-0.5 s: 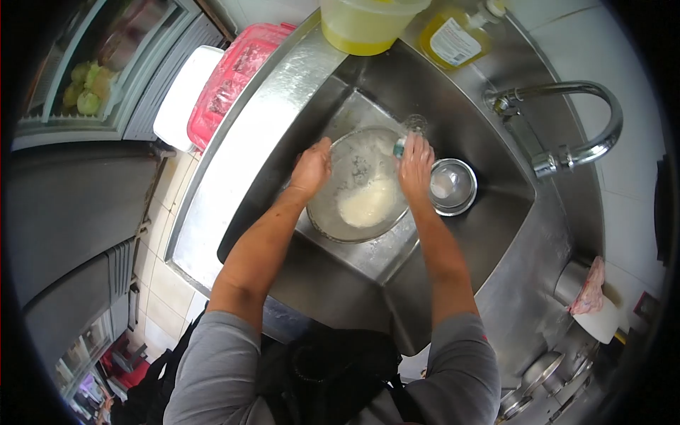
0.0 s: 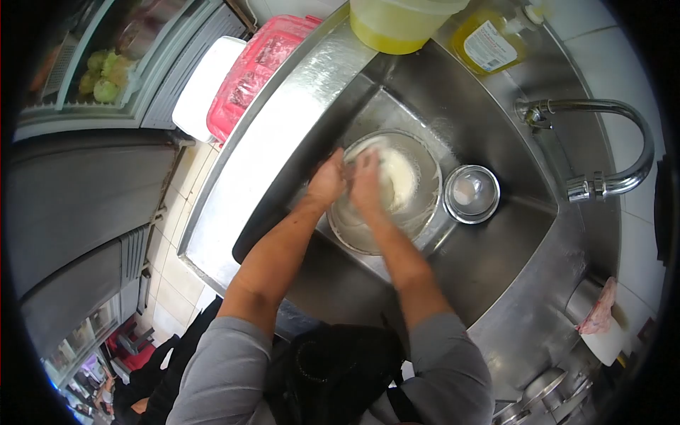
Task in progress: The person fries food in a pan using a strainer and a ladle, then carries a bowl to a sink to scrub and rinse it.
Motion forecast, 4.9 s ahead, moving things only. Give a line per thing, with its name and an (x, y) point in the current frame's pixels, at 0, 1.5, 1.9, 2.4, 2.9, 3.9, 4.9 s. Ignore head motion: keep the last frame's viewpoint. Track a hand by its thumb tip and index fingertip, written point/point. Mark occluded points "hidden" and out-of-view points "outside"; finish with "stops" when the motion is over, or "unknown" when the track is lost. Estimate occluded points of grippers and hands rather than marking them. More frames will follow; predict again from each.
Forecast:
large steel mixing bowl: (385, 192) (387, 199) (397, 197) (438, 227) (404, 201) (425, 220) (432, 239)
blue dish sponge: (368, 150) outside stops
left hand: (343, 167)/(344, 152) (358, 184)/(363, 153) (341, 176)/(330, 158) (378, 192)/(371, 176) (359, 174)/(350, 154) (421, 186)/(419, 170) (389, 220)/(396, 212)
right hand: (350, 164)/(364, 145) outside (504, 107)/(545, 110) (375, 207)/(383, 172) (387, 250)/(408, 225) (439, 203)/(424, 186) (495, 173)/(505, 162)

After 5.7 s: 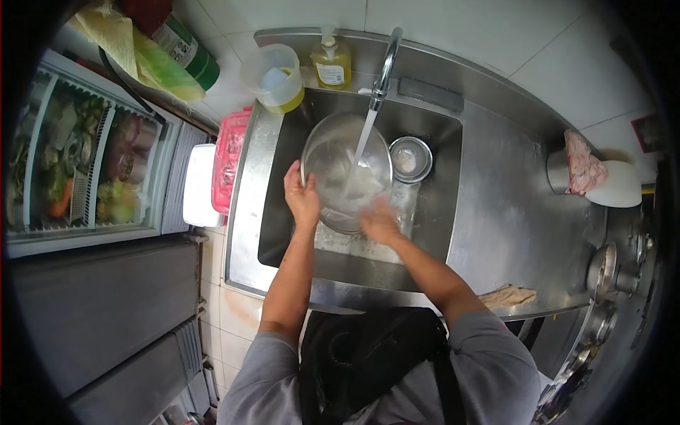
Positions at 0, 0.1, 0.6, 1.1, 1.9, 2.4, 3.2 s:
large steel mixing bowl: (346, 173) (345, 181) (380, 192) (360, 184) (357, 177) (354, 182) (421, 169)
left hand: (309, 172)/(306, 175) (303, 184)/(301, 187) (337, 172)/(327, 163) (350, 176)/(358, 163) (315, 180)/(311, 186) (312, 189)/(308, 185) (355, 155)/(350, 152)
right hand: (359, 222)/(361, 204) (396, 197)/(410, 178) (417, 169)/(403, 150) (376, 155)/(367, 147) (365, 180)/(368, 158) (408, 188)/(421, 171) (469, 143)/(447, 122)

